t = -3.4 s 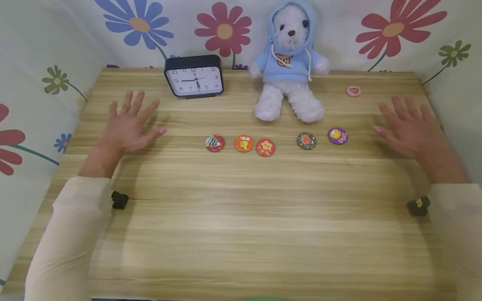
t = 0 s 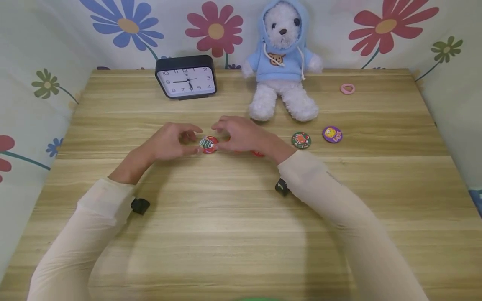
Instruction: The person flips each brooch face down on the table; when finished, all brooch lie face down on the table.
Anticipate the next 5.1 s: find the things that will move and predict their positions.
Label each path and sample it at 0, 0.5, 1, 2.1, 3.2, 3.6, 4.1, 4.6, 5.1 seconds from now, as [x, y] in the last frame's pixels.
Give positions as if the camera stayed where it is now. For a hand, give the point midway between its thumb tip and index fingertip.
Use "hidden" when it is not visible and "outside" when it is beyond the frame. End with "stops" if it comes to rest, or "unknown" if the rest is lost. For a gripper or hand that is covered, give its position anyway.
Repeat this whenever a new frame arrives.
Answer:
left hand: [197, 142] [199, 144] [200, 145] [201, 146] [200, 149] [201, 143] [202, 145] [202, 144] [215, 141]
right hand: [210, 139] [207, 146] [207, 147] [208, 145] [210, 144] [211, 143] [209, 147] [210, 146] [227, 134]

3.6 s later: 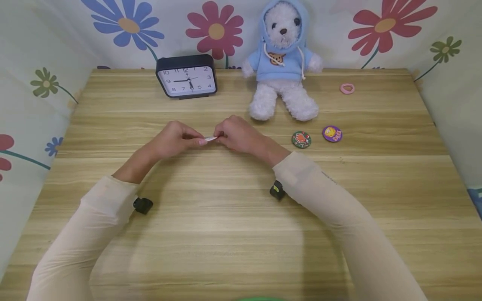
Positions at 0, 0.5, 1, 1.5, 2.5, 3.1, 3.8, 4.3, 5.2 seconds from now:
orange brooch with yellow figure: hidden hidden hidden [239, 144] [239, 144] [239, 143] [239, 140] [239, 137] [238, 133]
left hand: [201, 142] [202, 144] [202, 144] [216, 140] [230, 145] [231, 146] [230, 143] [229, 137] [230, 134]
right hand: [211, 142] [209, 146] [210, 145] [227, 133] [238, 145] [239, 144] [239, 142] [239, 137] [241, 134]

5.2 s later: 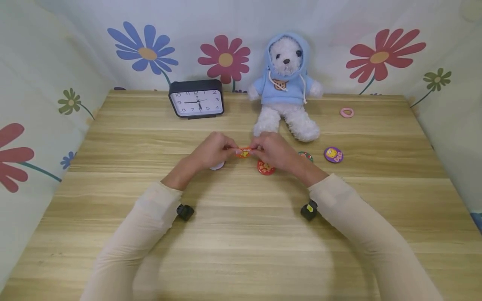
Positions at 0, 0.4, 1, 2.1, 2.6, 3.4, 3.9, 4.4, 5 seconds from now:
left hand: [235, 153] [236, 159] [236, 163] [254, 159] [259, 168] [261, 169] [262, 165] [262, 160] [262, 156]
right hand: [245, 153] [244, 160] [242, 162] [263, 157] [266, 163] [266, 167] [267, 166] [267, 161] [268, 159]

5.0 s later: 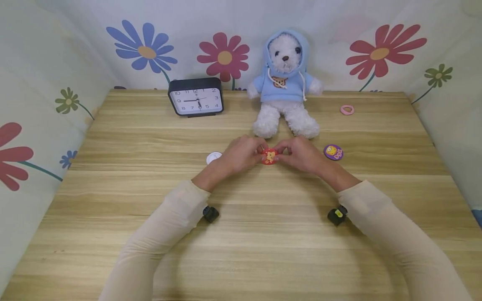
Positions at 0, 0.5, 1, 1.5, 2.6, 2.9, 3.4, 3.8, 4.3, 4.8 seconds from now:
left hand: [262, 154] [261, 152] [260, 158] [260, 165] [272, 157] [284, 157] [293, 157] [291, 163] [294, 160] [295, 157]
right hand: [268, 157] [270, 154] [269, 156] [267, 163] [282, 155] [297, 155] [301, 157] stops

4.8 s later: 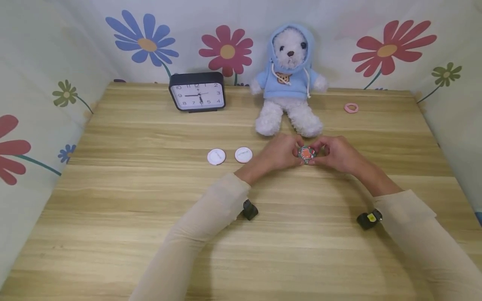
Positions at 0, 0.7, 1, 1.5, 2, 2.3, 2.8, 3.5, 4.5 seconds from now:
left hand: [297, 155] [297, 150] [295, 150] [298, 153] [298, 155] [298, 159] [297, 161] [297, 159] [317, 152]
right hand: [304, 157] [306, 151] [306, 150] [308, 151] [309, 152] [307, 157] [305, 158] [308, 156] [332, 151]

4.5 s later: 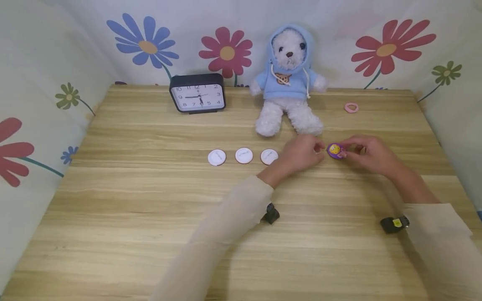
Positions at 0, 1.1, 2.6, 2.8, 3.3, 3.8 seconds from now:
purple brooch with smiley face: [336, 151] [337, 152] [343, 147] [345, 147] [343, 155] [342, 156]
left hand: [317, 152] [324, 156] [327, 151] [331, 151] [327, 159] [328, 161]
right hand: [332, 151] [333, 154] [342, 149] [343, 150] [340, 157] [338, 158]

